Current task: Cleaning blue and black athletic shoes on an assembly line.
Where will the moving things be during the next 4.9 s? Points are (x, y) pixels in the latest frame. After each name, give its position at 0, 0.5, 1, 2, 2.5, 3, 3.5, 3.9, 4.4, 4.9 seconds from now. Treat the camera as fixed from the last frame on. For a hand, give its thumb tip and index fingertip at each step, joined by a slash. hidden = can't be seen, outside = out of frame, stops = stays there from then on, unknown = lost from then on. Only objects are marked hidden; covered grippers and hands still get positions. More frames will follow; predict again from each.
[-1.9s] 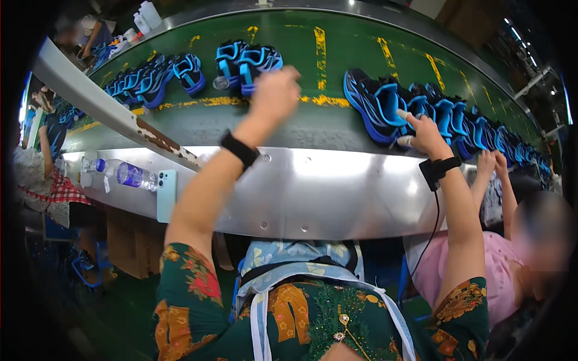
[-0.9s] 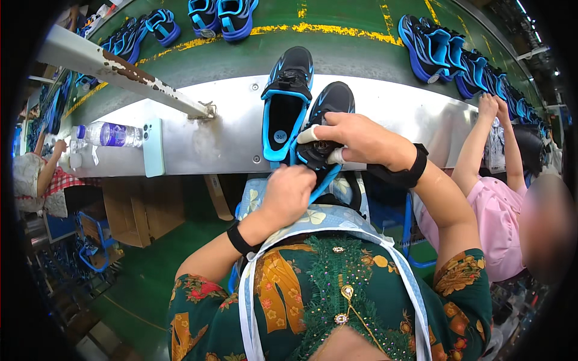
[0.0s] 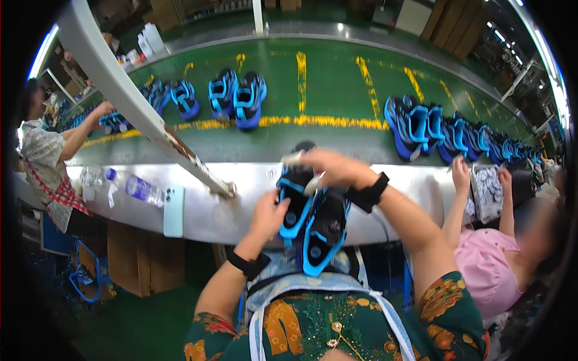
black and blue athletic shoe: (294, 194) (298, 197) (296, 202) (295, 207) (294, 216) (296, 212) stops
black and blue athletic shoe: (326, 230) (326, 230) (333, 227) (334, 225) (332, 230) (333, 225) (334, 223) (335, 223) (338, 217) (334, 221)
left hand: (285, 200)/(277, 192) (288, 218)/(294, 228) (304, 257)/(297, 245) (317, 219)/(319, 206) (310, 220)/(318, 206) (299, 218)/(307, 204) (298, 216)/(306, 201) (311, 242)/(317, 244) (328, 249)/(336, 248) (302, 217)/(311, 197)
right hand: (314, 193)/(290, 167) (307, 218)/(285, 203) (331, 228)/(317, 210) (341, 233)/(345, 220) (343, 228)/(346, 217) (333, 234)/(335, 219) (332, 233)/(338, 217) (340, 230)/(339, 212) (334, 230)/(341, 217) (335, 217)/(334, 210)

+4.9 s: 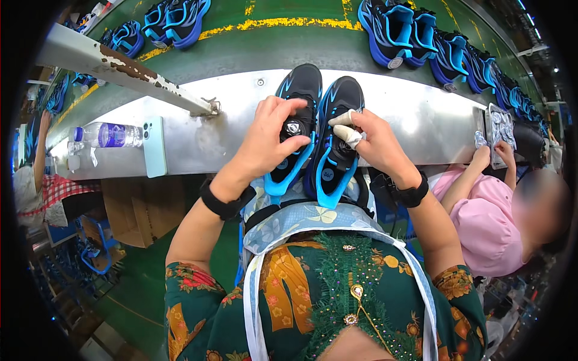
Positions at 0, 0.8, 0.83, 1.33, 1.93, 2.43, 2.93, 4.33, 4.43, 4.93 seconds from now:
black and blue athletic shoe: (294, 128) (289, 129) (289, 131) (289, 130) (289, 131) (293, 131) (295, 130) (201, 4) stops
black and blue athletic shoe: (338, 140) outside stops
black and blue athletic shoe: (385, 33) (385, 33) (385, 33) (385, 33) (385, 33) (385, 33) (385, 33) (385, 33) (347, 22) (290, 85)
black and blue athletic shoe: (418, 36) (418, 36) (418, 36) (418, 36) (418, 36) (418, 36) (418, 36) (418, 36) (384, 22) (339, 127)
left hand: (297, 134)/(307, 108) (295, 144)/(309, 114) (297, 145)/(311, 115) (294, 144)/(308, 110) (293, 146)/(302, 128) (283, 146)/(286, 104) (288, 139)/(286, 103) outside (364, 38)/(356, 29) (266, 138)/(270, 122)
right hand: (338, 133)/(336, 125) (319, 121)/(310, 104) (321, 122)/(312, 105) (318, 123)/(313, 107) (314, 119)/(313, 103) (285, 142)/(287, 124) (301, 144)/(290, 122) (400, 68)/(403, 45) (399, 60)/(400, 39) (337, 190)/(338, 178)

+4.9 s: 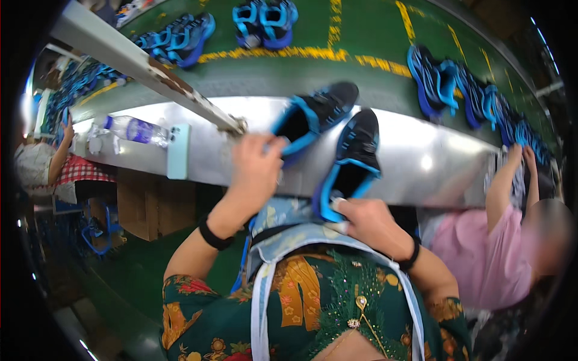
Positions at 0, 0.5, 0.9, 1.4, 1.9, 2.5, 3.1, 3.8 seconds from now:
black and blue athletic shoe: (312, 119) (303, 131) (303, 131) (299, 129) (316, 141) (314, 149) (315, 154) (317, 154)
black and blue athletic shoe: (350, 164) (338, 181) (336, 183) (331, 191) (331, 191) (346, 184) (353, 185) (353, 185)
left hand: (284, 166)/(289, 151) (321, 207)/(325, 208) (332, 193)/(336, 199) (285, 121)/(280, 114) (309, 158)/(308, 166) (315, 201)/(310, 197) (325, 174)/(326, 160) (321, 166)/(333, 151)
right hand: (341, 221)/(343, 210) (350, 182)/(329, 158) (353, 190)/(335, 171) (335, 133)/(320, 94) (327, 162)/(305, 138) (356, 202)/(343, 180) (348, 196)/(354, 180) (362, 198)/(369, 186)

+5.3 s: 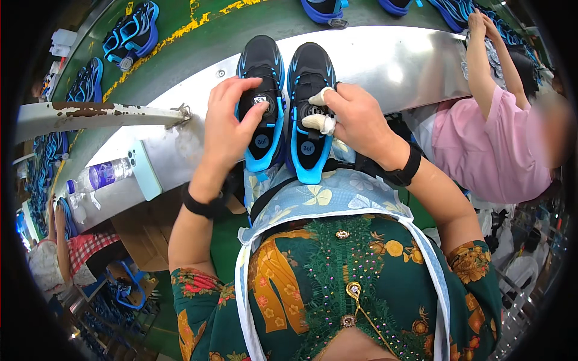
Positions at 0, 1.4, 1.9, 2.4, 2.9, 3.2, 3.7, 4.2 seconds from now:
left hand: (260, 111)/(264, 91) (309, 126)/(324, 131) (310, 132)/(324, 134) (316, 141)/(329, 145) (270, 113)/(270, 83) stops
right hand: (315, 119)/(318, 103) (322, 127)/(313, 108) (324, 121)/(321, 103) (325, 120)/(320, 99) (280, 85)/(263, 69) (281, 84)/(267, 70) stops

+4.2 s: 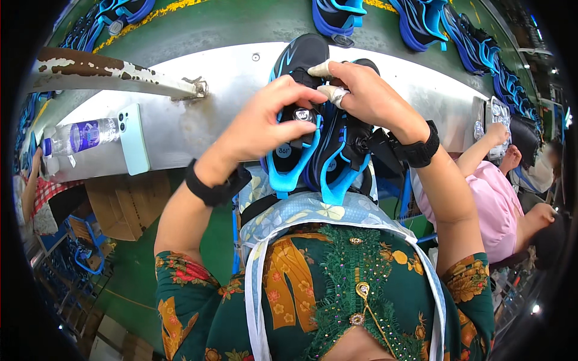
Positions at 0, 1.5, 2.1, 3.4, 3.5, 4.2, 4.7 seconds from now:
black and blue athletic shoe: (295, 113) (297, 103) (284, 87) outside stops
black and blue athletic shoe: (346, 134) (346, 134) (321, 136) outside stops
black and blue athletic shoe: (337, 17) (337, 17) (337, 17) (274, 67) (274, 63) (275, 75) (275, 75)
black and blue athletic shoe: (419, 22) (419, 22) (419, 22) (377, 116) (368, 119) (349, 148) (338, 137)
left hand: (305, 128)/(318, 98) (278, 132)/(295, 135) (277, 143)/(295, 104) (268, 122)/(282, 111) (256, 127)/(270, 111) (312, 146)/(320, 144) (324, 158)/(329, 162)
right hand: (325, 93)/(317, 73) (312, 117)/(303, 102) (371, 135)/(363, 110) (333, 172)/(341, 151) (318, 190)/(324, 167) (352, 133)/(322, 124) (348, 122)/(337, 103)

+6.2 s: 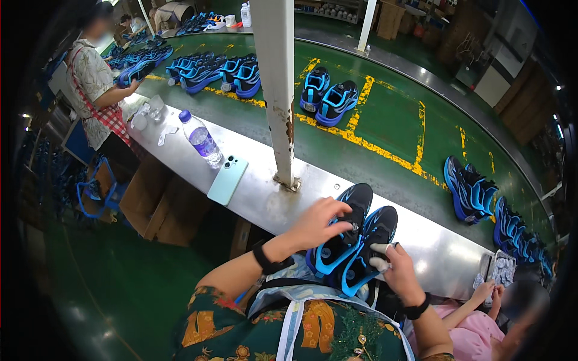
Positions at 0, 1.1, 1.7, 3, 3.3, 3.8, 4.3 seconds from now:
left hand: (346, 225)/(345, 217) (353, 241)/(363, 230) (345, 246)/(356, 228) (345, 240)/(359, 221) (341, 237)/(356, 218) (343, 238)/(360, 221) (342, 239)/(358, 223)
right hand: (372, 262)/(375, 247) (374, 270)/(382, 257) (368, 269)/(372, 256) (370, 263)/(376, 242) stops

